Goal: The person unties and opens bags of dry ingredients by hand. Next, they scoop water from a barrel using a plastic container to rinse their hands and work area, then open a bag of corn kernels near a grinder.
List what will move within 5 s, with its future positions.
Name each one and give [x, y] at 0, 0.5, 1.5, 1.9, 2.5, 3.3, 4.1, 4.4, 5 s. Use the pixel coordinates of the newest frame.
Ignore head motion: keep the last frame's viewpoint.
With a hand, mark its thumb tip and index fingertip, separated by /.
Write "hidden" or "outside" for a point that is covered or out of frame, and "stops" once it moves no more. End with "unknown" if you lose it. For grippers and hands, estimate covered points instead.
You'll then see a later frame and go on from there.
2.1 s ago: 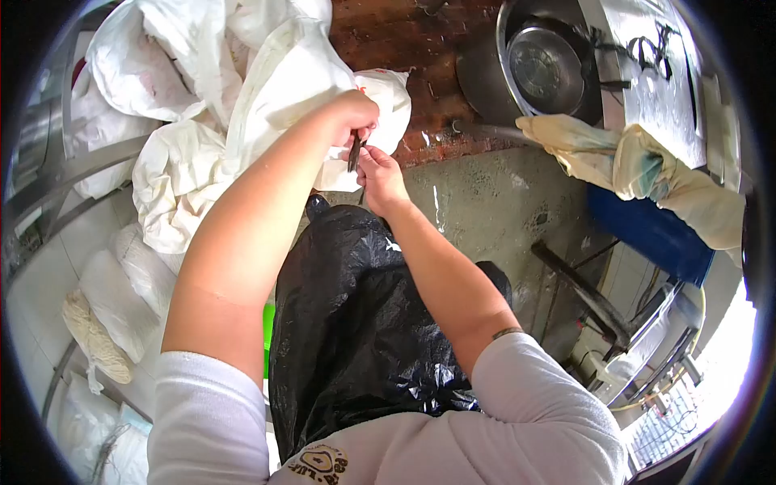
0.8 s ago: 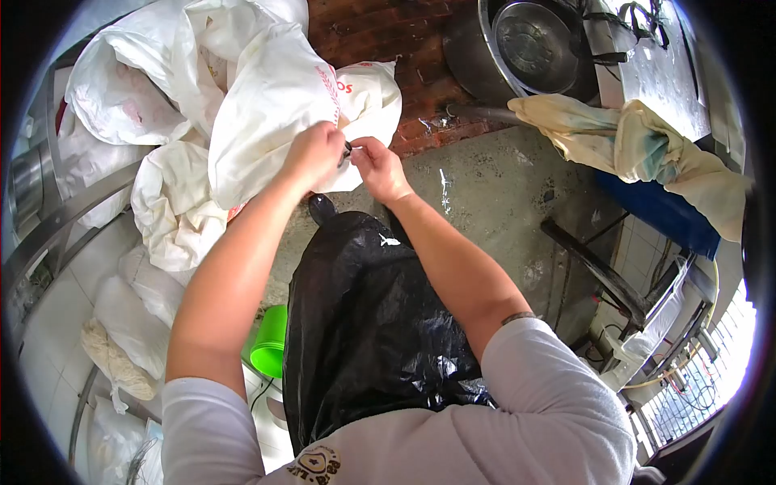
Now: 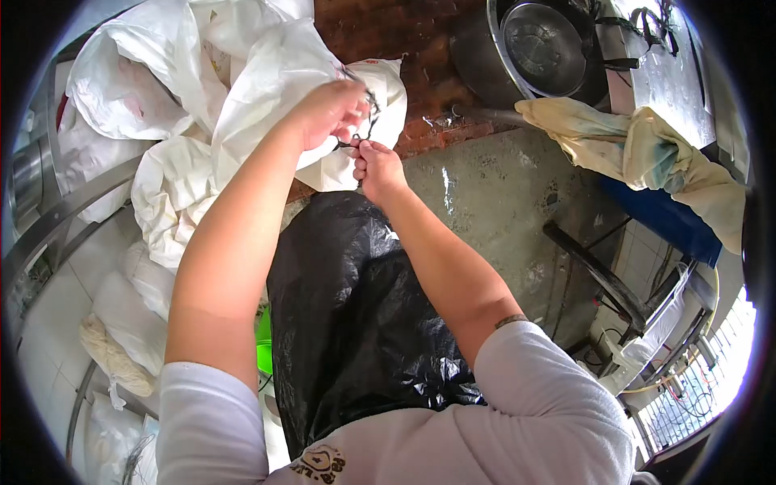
white woven sack with small red print: [318, 91] [318, 91] [318, 91] [318, 109] [368, 64] outside stops
white woven sack with large red lettering: [230, 42] [230, 42] [230, 42] [230, 42] [230, 42] [245, 48] [231, 101] [328, 107] [364, 105]
black plastic tie strip: [361, 127] [352, 107] hidden hidden hidden hidden hidden hidden hidden
left hand: [365, 101]/[372, 100] [343, 136]/[345, 133] [244, 138]/[236, 118] unknown
right hand: [360, 142]/[354, 144] [355, 132]/[357, 140] [319, 169]/[322, 111] [346, 148]/[327, 115] [376, 38]/[401, 23] [200, 34]/outside [143, 151]/[161, 127] [370, 123]/[384, 116] [659, 203]/[654, 200]

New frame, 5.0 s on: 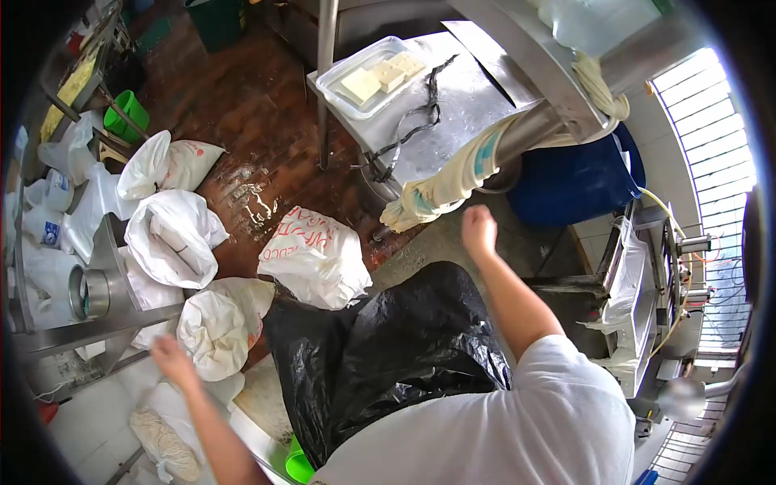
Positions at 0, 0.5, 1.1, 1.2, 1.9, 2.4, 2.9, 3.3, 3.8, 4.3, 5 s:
large knife with yellow handle: hidden hidden [644, 77] [644, 77] [644, 77] [644, 77] [644, 77] [652, 92] [603, 213] [633, 233] [614, 197]
black plastic tie strip: [382, 158] [486, 209] [594, 280] [636, 300] [652, 333] [622, 322] [630, 279] [629, 267] [642, 219] [637, 214] [624, 196]
left hand: [165, 337]/[160, 337] [278, 387]/[273, 383] [322, 396]/[317, 390] [343, 389]/[337, 382] [495, 371]/[480, 362] [578, 303]/[568, 292] [638, 92]/[638, 105] [653, 97]/[652, 99] [597, 254]/[586, 252] [630, 264]/[624, 263] [615, 232]/[608, 232]
right hand: [467, 211]/[469, 212] [456, 163]/[452, 154] [592, 291]/[590, 293] [628, 305]/[624, 306] [652, 342]/[647, 341] [630, 332]/[628, 322] [643, 290]/[638, 279] [643, 272]/[637, 265] [649, 228]/[645, 220] [645, 225]/[639, 221] [633, 215]/[625, 214]

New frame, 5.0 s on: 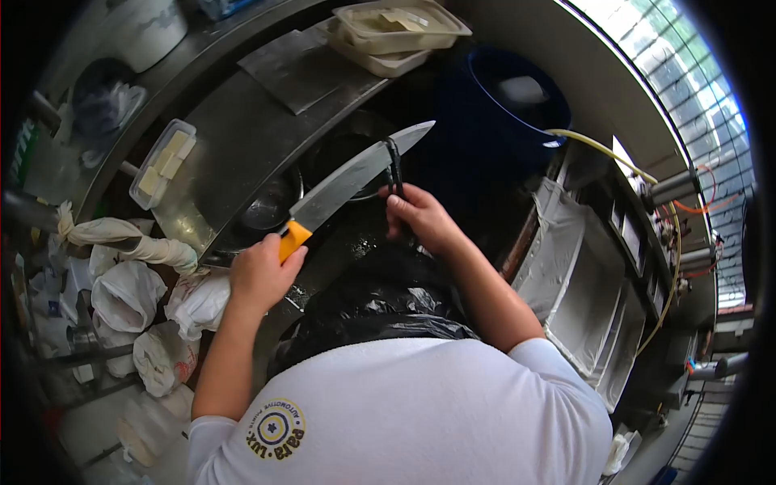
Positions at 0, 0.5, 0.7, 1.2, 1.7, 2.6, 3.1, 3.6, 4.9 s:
large knife with yellow handle: [349, 182] [234, 192] [221, 168] [216, 176] stops
black plastic tie strip: [394, 167] [367, 174] [341, 174] [271, 193] [235, 383] [205, 446] [154, 428] [132, 398] [155, 338]
left hand: [302, 250]/[279, 256] [225, 234]/[219, 245] [211, 202]/[205, 211] [295, 235]/[300, 234] [224, 414]/[227, 413] [206, 451]/[210, 448] [148, 440]/[151, 434] [127, 414]/[131, 410] [165, 377]/[170, 369]
right hand: [391, 198]/[384, 200] [378, 198]/[380, 212] [345, 203]/[350, 212] [271, 211]/[271, 215] [334, 216]/[346, 212] [196, 368]/[197, 358] [159, 403]/[167, 404] [132, 371]/[139, 372] [154, 341]/[154, 337]

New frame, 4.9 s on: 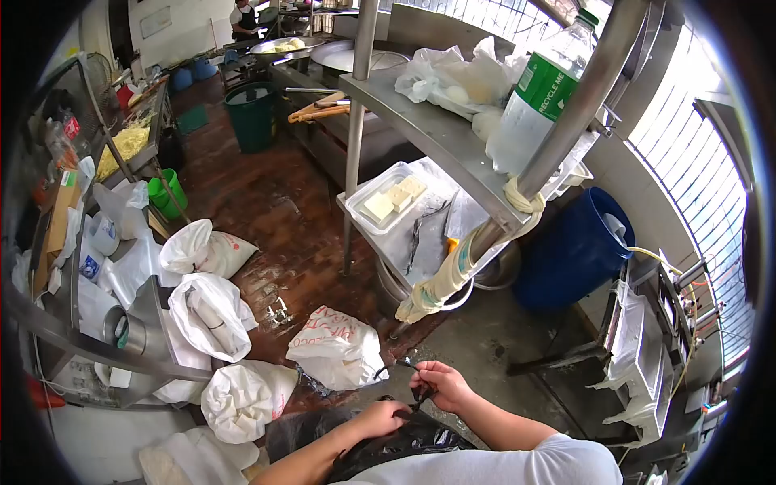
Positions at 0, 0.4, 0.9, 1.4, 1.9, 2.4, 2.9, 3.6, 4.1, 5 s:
white woven sack with large red lettering: [337, 348] [337, 348] [337, 348] [337, 348] [355, 340] [364, 347] [356, 364] [359, 360] [356, 351] [329, 348]
left hand: [400, 418]/[408, 408] [404, 389]/[404, 383] [395, 398]/[387, 378] [318, 399]/[325, 401] [309, 331]/[291, 322] [337, 359]/[327, 342] [335, 345]/[337, 329] [326, 340]/[325, 328] [320, 336]/[320, 327] [373, 367]/[374, 366]
right hand: [422, 370]/[421, 366] [418, 381]/[413, 378] [444, 380]/[442, 380] [421, 361]/[420, 347] [363, 332]/[366, 314] [365, 343]/[369, 327] [356, 360]/[360, 346] [356, 352]/[358, 341] [361, 353]/[362, 344] [331, 338]/[328, 331]

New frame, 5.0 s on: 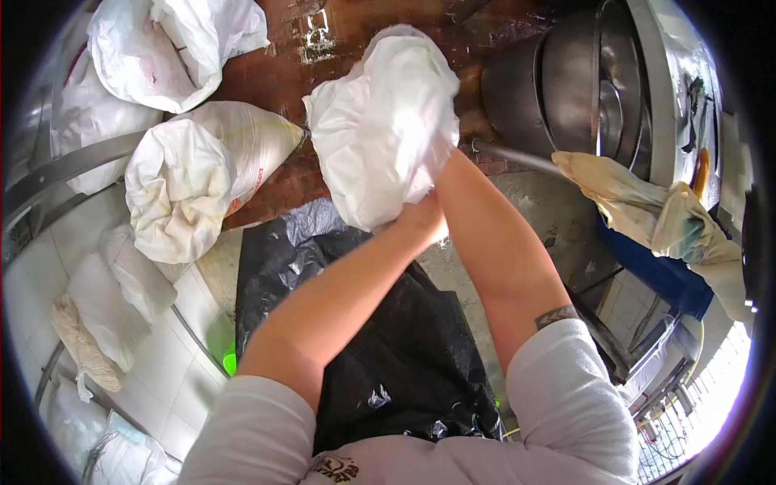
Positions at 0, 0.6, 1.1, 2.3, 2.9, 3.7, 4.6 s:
white woven sack with large red lettering: [382, 127] [413, 113] [388, 109] [385, 115] stops
black plastic tie strip: hidden hidden [441, 130] [441, 167] [417, 138] [432, 155] [427, 155]
left hand: [447, 209]/[447, 205] [475, 156]/[462, 147] [423, 151]/[425, 142] [425, 150]/[428, 144] [414, 117]/[410, 113] [445, 141]/[437, 150] [418, 148]/[417, 146]
right hand: [399, 111]/[396, 95] [423, 157]/[421, 149] [435, 143]/[429, 144] [427, 146]/[421, 150] [416, 167]/[417, 165] [425, 156]/[419, 154] [423, 158]/[421, 156]

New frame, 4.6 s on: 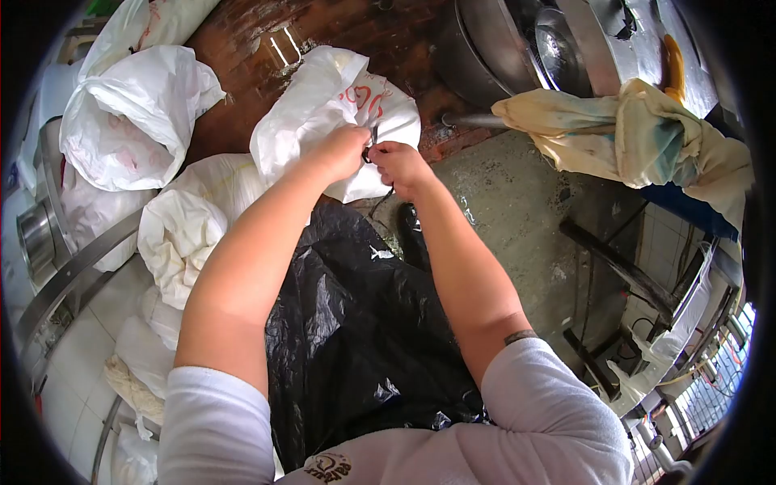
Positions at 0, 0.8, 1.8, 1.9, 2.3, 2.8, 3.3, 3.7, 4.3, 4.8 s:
white woven sack with large red lettering: [337, 119] [337, 119] [337, 119] [337, 119] [337, 130] [291, 136] [291, 136] [296, 126] [257, 128] [88, 63]
black plastic tie strip: [369, 152] [358, 144] [340, 133] stops
left hand: [361, 147]/[361, 145] [336, 122]/[338, 121] [212, 201]/[204, 189] [111, 248]/[94, 242] unknown
right hand: [368, 155]/[368, 154] [372, 164]/[372, 162] [344, 190]/[365, 123] [331, 182]/[345, 117] [357, 159]/[346, 142] [129, 278]/[125, 262] [373, 176]/[388, 127] [335, 145]/[341, 119] [292, 133]/[302, 111] [89, 70]/[118, 26]

